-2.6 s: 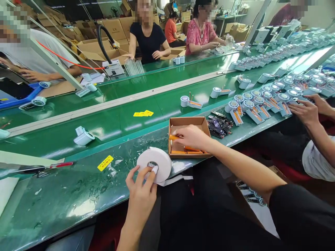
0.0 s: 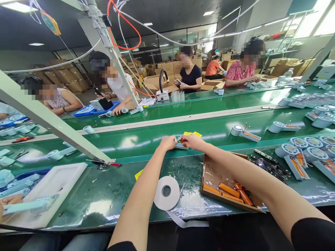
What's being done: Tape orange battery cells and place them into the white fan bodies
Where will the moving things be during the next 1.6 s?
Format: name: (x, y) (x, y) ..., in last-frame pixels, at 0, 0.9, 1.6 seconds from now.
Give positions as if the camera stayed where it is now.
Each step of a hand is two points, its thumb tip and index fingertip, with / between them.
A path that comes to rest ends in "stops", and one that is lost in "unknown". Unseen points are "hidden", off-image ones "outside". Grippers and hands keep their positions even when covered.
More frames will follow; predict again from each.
white tape roll: (166, 192) (166, 192) (178, 175)
white fan body: (178, 144) (182, 136) (182, 136)
orange battery cell: (183, 141) (176, 131) (176, 131)
left hand: (177, 143)/(174, 143) (188, 160)/(186, 155) (188, 196)/(189, 185)
right hand: (183, 144)/(180, 142) (247, 181)/(240, 178) (226, 250)/outside

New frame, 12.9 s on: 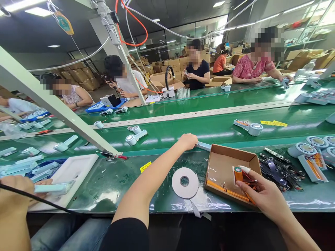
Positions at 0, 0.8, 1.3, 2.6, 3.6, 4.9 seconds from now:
white tape roll: (185, 183) (185, 183) (185, 183) (186, 177) (188, 172) (203, 188)
white fan body: (200, 145) (202, 143) (203, 136) (209, 134) (255, 136) (255, 136)
orange battery cell: (239, 176) (253, 171) (206, 129) hidden (264, 137) (264, 137)
left hand: (194, 146)/(194, 146) (196, 145)/(197, 143) (200, 133)/(199, 134) (184, 194)/(185, 182) (191, 187)/(190, 179) (193, 203)/(209, 200)
right hand: (239, 183)/(237, 170) (251, 173)/(254, 156) (208, 133)/(204, 129) (215, 138)/(214, 139) (224, 183)/(224, 179) (227, 183)/(220, 171)

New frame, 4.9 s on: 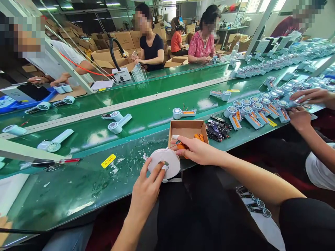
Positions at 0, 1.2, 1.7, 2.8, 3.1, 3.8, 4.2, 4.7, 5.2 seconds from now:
white tape roll: (164, 164) (146, 167) (145, 167) (145, 167) (145, 167) (145, 168) (156, 149) (160, 157) (164, 161)
white fan body: (119, 124) (119, 124) (125, 119) (147, 122) (146, 123) (159, 115) stops
orange battery cell: (181, 147) (237, 119) (215, 153) (153, 120) (152, 123) (164, 111) stops
left hand: (155, 179)/(168, 171) (146, 185)/(150, 172) (131, 124)/(130, 121) (150, 123)/(147, 124) (150, 122)/(149, 123) (144, 181)/(146, 169) (156, 164)/(154, 155) (157, 169)/(160, 163) (154, 173)/(165, 168)
right hand: (176, 152)/(171, 144) (237, 122)/(244, 113) (218, 154)/(217, 143) (157, 124)/(152, 122) (157, 128)/(153, 126) (197, 144)/(193, 144) (175, 191)/(177, 195) (190, 151)/(190, 144) (180, 156)/(178, 151)

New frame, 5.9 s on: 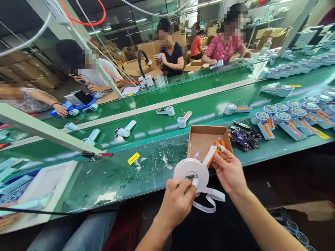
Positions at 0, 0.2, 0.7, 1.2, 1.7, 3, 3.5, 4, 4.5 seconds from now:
white tape roll: (191, 175) (194, 190) (163, 171) stops
white fan body: (126, 130) (126, 130) (125, 129) (150, 125) (167, 133) (163, 132) (162, 133) (166, 135) (156, 126)
orange battery cell: (213, 156) (278, 129) (287, 169) (280, 169) (199, 133) (169, 133) (170, 133) (170, 134) (155, 121)
left hand: (196, 194)/(197, 191) (187, 199)/(191, 195) (139, 135)/(134, 134) (151, 135)/(151, 127) (167, 137)/(165, 134) (165, 127)/(163, 127) (165, 127)/(162, 127) (166, 126)/(162, 127) (157, 129)/(154, 124)
right hand: (218, 151)/(219, 144) (267, 132)/(275, 128) (292, 168)/(291, 154) (282, 164)/(285, 157) (198, 132)/(197, 123) (169, 135)/(169, 134) (165, 139)/(167, 136) (169, 133)/(173, 131) (186, 135)/(184, 132)

